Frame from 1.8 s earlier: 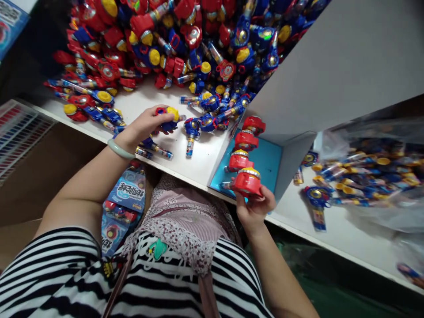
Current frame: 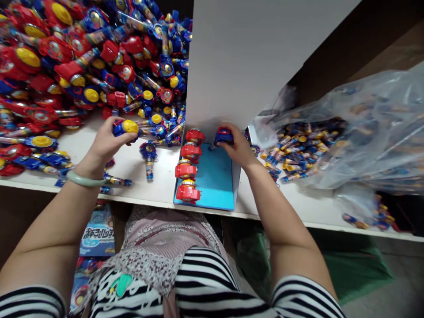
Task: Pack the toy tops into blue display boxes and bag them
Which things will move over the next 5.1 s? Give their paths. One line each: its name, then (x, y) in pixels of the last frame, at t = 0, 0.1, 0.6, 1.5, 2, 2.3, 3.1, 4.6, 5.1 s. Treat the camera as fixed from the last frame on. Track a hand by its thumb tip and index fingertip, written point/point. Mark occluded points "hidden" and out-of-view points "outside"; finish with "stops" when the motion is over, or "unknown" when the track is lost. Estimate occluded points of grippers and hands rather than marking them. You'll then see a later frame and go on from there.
blue toy top: (223, 136) (223, 134) (220, 135) (222, 134) (215, 133) (213, 138) stops
blue toy top: (127, 130) (121, 125) (140, 124) (143, 125) (153, 126) (158, 122) (238, 144) (234, 143) (234, 143)
blue toy top: hidden hidden hidden hidden hidden hidden (179, 120) (221, 154) (218, 156)
blue toy top: (149, 154) (149, 154) (149, 154) (149, 154) (149, 154) (149, 154) (149, 154) (150, 149) (159, 135)
left hand: (139, 132)/(126, 122) (134, 129)/(122, 118) (146, 130)/(137, 113) (149, 131)/(140, 115) (158, 134)/(150, 112) (163, 131)/(153, 112) (169, 127)/(166, 130) (160, 150)/(153, 142) (168, 134)/(160, 115)
right hand: (218, 142)/(219, 124) (218, 142)/(218, 123) (216, 142)/(217, 123) (216, 140)/(219, 121) (212, 141)/(212, 121) (210, 147)/(211, 128) (236, 149)/(238, 134) (217, 161)/(215, 145) (190, 156)/(195, 116)

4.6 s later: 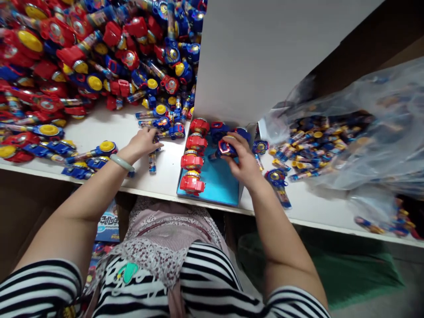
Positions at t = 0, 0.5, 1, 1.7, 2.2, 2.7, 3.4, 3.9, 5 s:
blue toy top: (227, 148) (222, 148) (218, 148) stops
blue toy top: (154, 141) (162, 126) (266, 156) (253, 155) (252, 157) (249, 159) (240, 153) stops
blue toy top: hidden hidden (171, 130) (165, 119) (180, 119) (179, 125) (189, 128) (189, 134) (179, 139)
blue toy top: (276, 182) (276, 182) (276, 182) (276, 182) (276, 182) (276, 182) (276, 182) (275, 182) (230, 166)
left hand: (164, 143)/(157, 134) (171, 125)/(163, 105) (166, 137)/(165, 127) (161, 142)/(160, 127) (172, 149)/(171, 130) (171, 154)/(170, 133) (175, 156)/(177, 136) (173, 162)/(176, 145) (172, 167)/(168, 149)
right hand: (222, 156)/(221, 139) (193, 149)/(199, 105) (254, 166)/(279, 144) (241, 164)/(250, 145) (240, 167)/(251, 148) (241, 167)/(251, 149) (234, 161)/(239, 144) (264, 164)/(279, 148) (220, 172)/(231, 153)

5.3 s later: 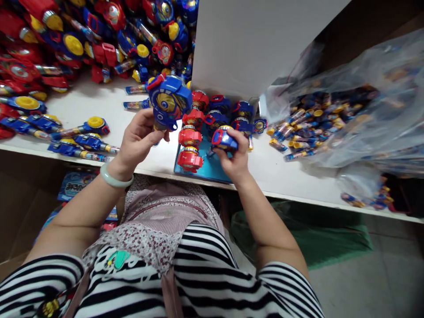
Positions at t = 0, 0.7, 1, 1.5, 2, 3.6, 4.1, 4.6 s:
blue toy top: (170, 101) (256, 147) (233, 169) (216, 169) stops
red toy top: hidden hidden hidden hidden (84, 47) (321, 121) (257, 152) (241, 151)
red toy top: hidden hidden hidden hidden hidden (112, 55) (123, 70) (148, 104)
left hand: (165, 134)/(161, 116) (212, 184)/(221, 145) (191, 155)/(193, 133) (159, 112)/(161, 93) (90, 63)/(98, 55) (120, 69)/(107, 61) unknown
right hand: (216, 150)/(228, 129) (240, 183)/(313, 123) (227, 179)/(241, 163) (230, 179)/(239, 149) (218, 140)/(204, 129) (288, 138)/(328, 107) (246, 159)/(257, 136) (239, 160)/(244, 138)

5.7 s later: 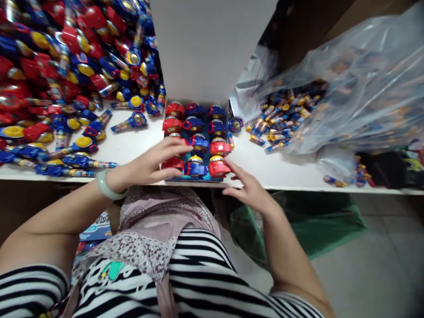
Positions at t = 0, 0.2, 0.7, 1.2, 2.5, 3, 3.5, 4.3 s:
blue display box: (196, 146) (196, 146) (204, 135) (199, 137) (197, 136) (136, 128) (156, 133) (189, 141)
red toy top: (172, 165) (172, 165) (172, 165) (172, 165) (175, 169) (174, 172) (174, 144) (174, 98)
blue toy top: (195, 168) (195, 168) (195, 168) (195, 168) (199, 168) (184, 151) (188, 132) (194, 106)
red toy top: (219, 167) (219, 167) (219, 167) (219, 167) (221, 167) (192, 133) (202, 122) (214, 109)
left hand: (178, 161)/(188, 142) (120, 11)/(132, 17) (163, 98)/(166, 73) (163, 137)/(164, 113) (165, 88)/(176, 100) (37, 105)/(71, 113) (160, 192)/(171, 183) (163, 193)/(174, 190)
right hand: (223, 182)/(225, 157) (265, 85)/(267, 70) (241, 111)/(237, 84) (229, 144)/(226, 117) (215, 175)/(215, 173) (185, 129)/(182, 130) unknown

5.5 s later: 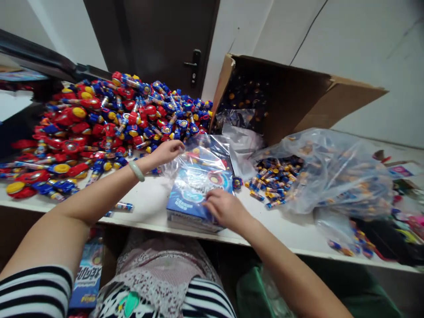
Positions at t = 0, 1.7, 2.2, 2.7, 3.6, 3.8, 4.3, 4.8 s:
clear plastic bag: (202, 163) (203, 147) (200, 149) (198, 150) (202, 147) (200, 146) (201, 148) (200, 173)
left hand: (184, 152)/(187, 150) (182, 155)/(182, 163) unknown
right hand: (202, 202)/(205, 203) (227, 167)/(229, 167) (218, 168)/(217, 170) unknown

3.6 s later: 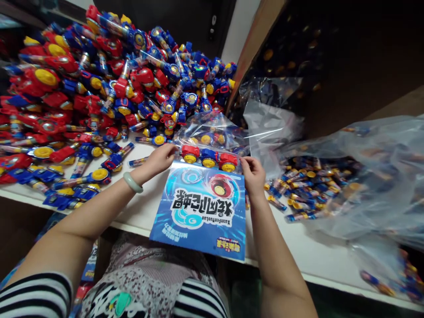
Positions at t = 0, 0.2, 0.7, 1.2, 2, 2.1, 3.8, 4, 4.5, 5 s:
clear plastic bag: (212, 137) (210, 136) (210, 141) (205, 178) (205, 181) (203, 180) (191, 216) (191, 226) (180, 245) (161, 256)
left hand: (178, 156)/(179, 151) (182, 151)/(179, 151) (170, 152)/(171, 158) (149, 214)/(156, 215) (164, 197)/(164, 198) (165, 197)/(164, 199) (153, 259)/(153, 253) (116, 235)/(117, 235) (101, 270)/(102, 261) (89, 252)/(100, 248)
right hand: (241, 159)/(240, 160) (240, 160)/(239, 160) (243, 167)/(243, 168) (245, 237)/(242, 236) (228, 231)/(223, 220) (230, 225)/(225, 220) (209, 273)/(201, 267) (249, 286)/(243, 275) outside (247, 293)/(257, 288)

